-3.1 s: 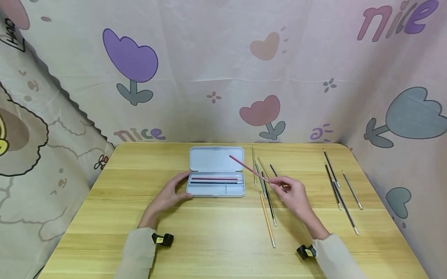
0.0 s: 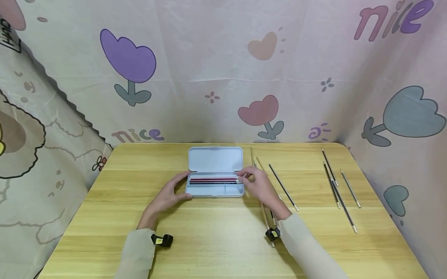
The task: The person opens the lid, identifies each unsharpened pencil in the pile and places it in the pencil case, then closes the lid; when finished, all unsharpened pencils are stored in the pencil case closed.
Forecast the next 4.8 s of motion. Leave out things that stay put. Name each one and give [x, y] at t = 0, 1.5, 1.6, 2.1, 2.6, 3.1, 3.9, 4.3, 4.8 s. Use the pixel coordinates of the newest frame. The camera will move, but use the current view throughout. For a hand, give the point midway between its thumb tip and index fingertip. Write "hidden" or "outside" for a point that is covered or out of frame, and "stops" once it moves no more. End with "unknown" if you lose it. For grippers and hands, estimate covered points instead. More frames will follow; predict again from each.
dark blue pencil: [284, 188] [284, 188] [284, 188] [283, 187] [281, 188] [282, 184] [277, 178] [262, 181] [248, 180]
right hand: [234, 179] [284, 189] [285, 191] [288, 199] [289, 202] [290, 198] [286, 193] [275, 193] [261, 191]

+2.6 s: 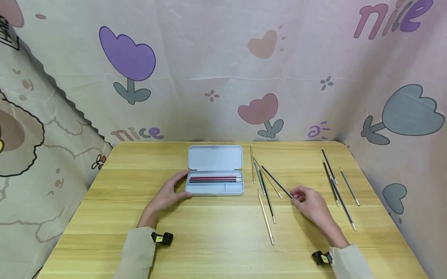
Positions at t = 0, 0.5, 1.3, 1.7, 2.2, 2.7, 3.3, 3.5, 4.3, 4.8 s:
dark blue pencil: [281, 186] [282, 182] [276, 177] [262, 179] [248, 178] [229, 173] [215, 175] stops
right hand: [289, 200] [290, 196] [286, 191] [275, 192] [261, 189] [243, 179] [228, 175] [226, 175] [244, 171] [265, 178]

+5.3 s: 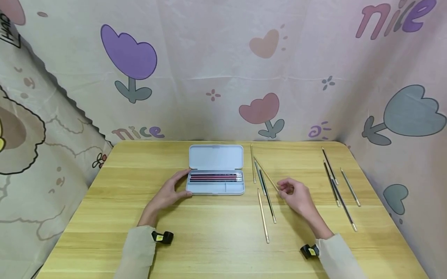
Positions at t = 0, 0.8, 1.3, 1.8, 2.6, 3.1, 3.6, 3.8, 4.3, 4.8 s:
yellow pencil: [268, 177] [268, 178] [276, 185] [266, 181] [269, 177] [251, 176] [231, 174] [222, 173] [216, 178] [215, 180]
right hand: [275, 191] [277, 193] [279, 193] [276, 192] [284, 186] [268, 182] [248, 177] [241, 176] [230, 177] [231, 178]

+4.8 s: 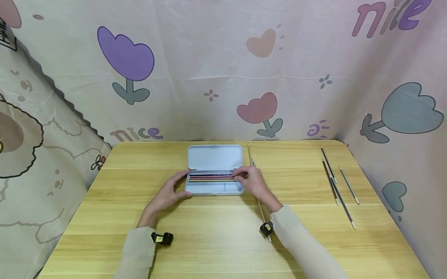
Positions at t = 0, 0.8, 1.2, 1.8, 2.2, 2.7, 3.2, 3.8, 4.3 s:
dark green pencil: [267, 196] [267, 196] [267, 196] [267, 196] [269, 193] [272, 188] [260, 182] [246, 178] [230, 174]
right hand: [229, 178] [249, 184] [261, 195] [268, 213] [276, 209] [280, 205] [270, 198] [260, 189] [245, 180]

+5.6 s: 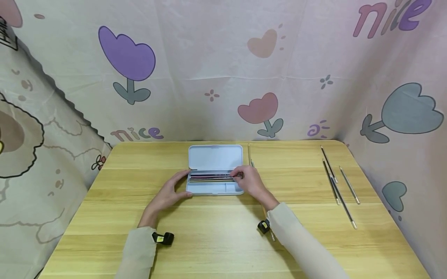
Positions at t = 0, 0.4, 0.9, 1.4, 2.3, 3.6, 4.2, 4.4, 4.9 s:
right hand: [228, 179] [229, 178] [233, 168] [238, 147] [237, 145] [236, 164] [236, 174] [235, 177] [236, 179]

